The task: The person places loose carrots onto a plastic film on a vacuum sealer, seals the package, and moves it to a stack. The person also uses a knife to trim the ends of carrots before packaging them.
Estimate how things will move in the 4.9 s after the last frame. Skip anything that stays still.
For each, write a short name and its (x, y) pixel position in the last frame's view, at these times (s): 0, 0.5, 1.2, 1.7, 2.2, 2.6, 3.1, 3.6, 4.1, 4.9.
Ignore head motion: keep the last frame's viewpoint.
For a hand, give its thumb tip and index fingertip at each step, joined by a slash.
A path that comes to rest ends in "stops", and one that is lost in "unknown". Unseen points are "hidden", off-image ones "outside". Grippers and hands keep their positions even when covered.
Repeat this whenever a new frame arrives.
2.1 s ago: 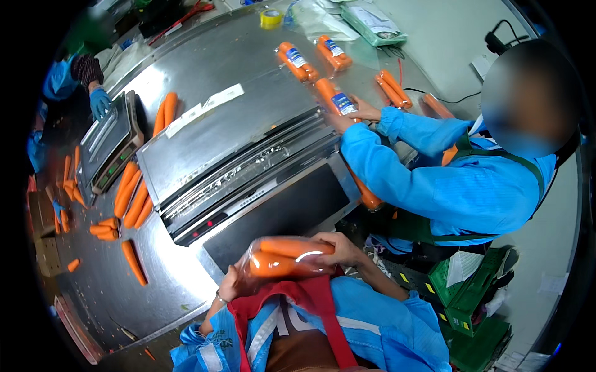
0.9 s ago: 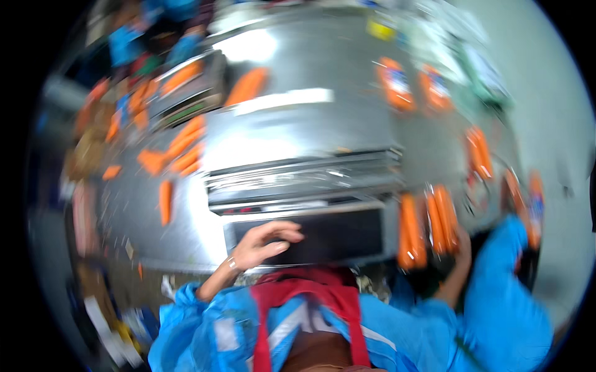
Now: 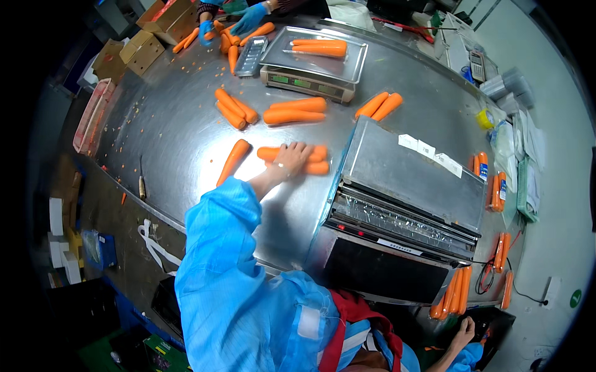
bunch of three carrots: (296, 159) (274, 201) (347, 157) (430, 192) (420, 190) (420, 190) (420, 190) (387, 274) (375, 267) (369, 285)
clear plastic film sheet: hidden hidden hidden hidden (401, 220) (439, 212) (413, 171) (381, 268) (371, 261) (363, 279)
left hand: (300, 170)/(310, 145) (278, 219)/(275, 181) (320, 177)/(340, 129) (410, 204)/(434, 167) (332, 195)/(346, 198) (351, 162)/(351, 164) (373, 154)/(382, 141) (329, 244)/(337, 254) (308, 240)/(321, 244) (321, 238)/(315, 244)
right hand: (466, 319)/(467, 317) (289, 241)/(288, 230) (310, 192)/(310, 180) (450, 236)/(448, 229) (452, 241)/(443, 238) (501, 230)/(499, 232) (451, 184)/(451, 171) (434, 266)/(421, 272) (418, 276)/(410, 277) (416, 299)/(405, 305)

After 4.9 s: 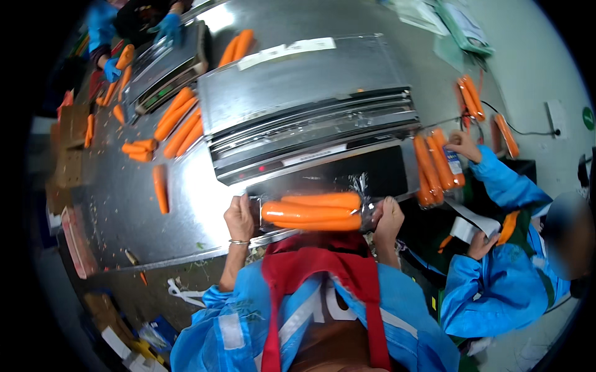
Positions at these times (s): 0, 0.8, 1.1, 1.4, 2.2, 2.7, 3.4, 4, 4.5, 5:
bunch of three carrots: (311, 212) (303, 264) (285, 261) (322, 225) (462, 151) (463, 146) stops
bunch of three carrots: (184, 133) (184, 133) (184, 133) (184, 133) (184, 133) (196, 135) (203, 176) (240, 87) (288, 90) (289, 87)
clear plastic film sheet: (311, 208) (307, 255) (317, 235) (324, 220) hidden hidden hidden hidden hidden hidden
left hand: (247, 197)/(250, 204) (280, 239)/(295, 228) (271, 221)/(305, 230) (265, 202)/(307, 209) (187, 147)/(192, 132) (208, 144)/(191, 120) (213, 183)/(198, 159) (245, 106)/(246, 63) (288, 109)/(292, 63) (287, 110)/(283, 63)
right hand: (389, 197)/(381, 209) (297, 270)/(290, 272) (308, 266)/(285, 240) (367, 223)/(353, 212) (473, 158)/(470, 164) (486, 177)/(492, 179) (370, 138)/(364, 133) (398, 159)/(394, 153) (413, 157)/(409, 151) (381, 138)/(377, 134)

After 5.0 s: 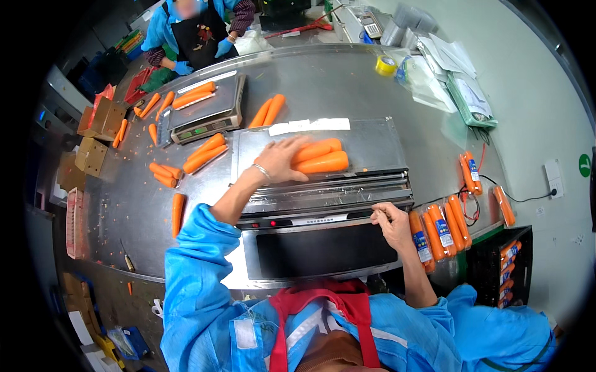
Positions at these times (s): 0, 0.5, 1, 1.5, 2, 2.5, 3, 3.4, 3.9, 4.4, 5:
bunch of three carrots: (309, 158) (301, 161) (301, 161) (301, 161) (314, 245) (316, 256) (316, 256) (315, 258) (321, 262) (324, 273) (311, 301)
clear plastic film sheet: hidden (302, 196) (298, 171) (299, 146) (315, 239) (317, 252) (317, 251) (316, 255) (322, 257) (325, 268) (316, 291)
left hand: (304, 177)/(308, 136) (234, 203)/(249, 200) (214, 178)/(216, 179) (257, 155)/(264, 137) (259, 234)/(266, 243) (262, 250)/(268, 252) (263, 243)/(263, 254) (260, 244)/(259, 257) (263, 247)/(262, 259) (289, 238)/(279, 243) (288, 273)/(299, 276)
right hand: (379, 211)/(376, 208) (384, 188)/(367, 189) (402, 148)/(399, 150) (352, 134)/(339, 123) (367, 215)/(358, 220) (364, 242)/(360, 247) (375, 246)/(368, 252) (393, 248)/(381, 255) (384, 257)/(378, 267) (356, 273)/(350, 268) (300, 309)/(287, 302)

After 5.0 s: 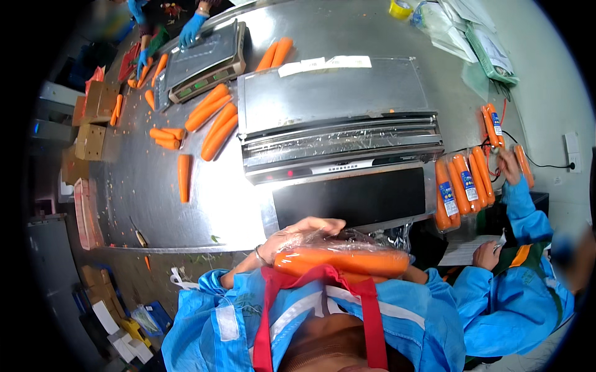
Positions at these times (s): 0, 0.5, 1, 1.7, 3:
bunch of three carrots: (341, 261) (324, 251) (384, 212) (492, 178) hidden
bunch of three carrots: (220, 131) (220, 131) (220, 131) (220, 131) (236, 137)
clear plastic film sheet: (345, 249) (324, 248) (379, 209) (490, 179) hidden
left hand: (312, 230)/(325, 232) (297, 227)/(322, 225) (326, 172)/(345, 175) (342, 175)/(342, 165) (238, 151)/(225, 128)
right hand: (327, 271)/(312, 264) (347, 272)/(330, 234) (418, 221)/(408, 209) (505, 192)/(501, 191) (473, 222)/(470, 217)

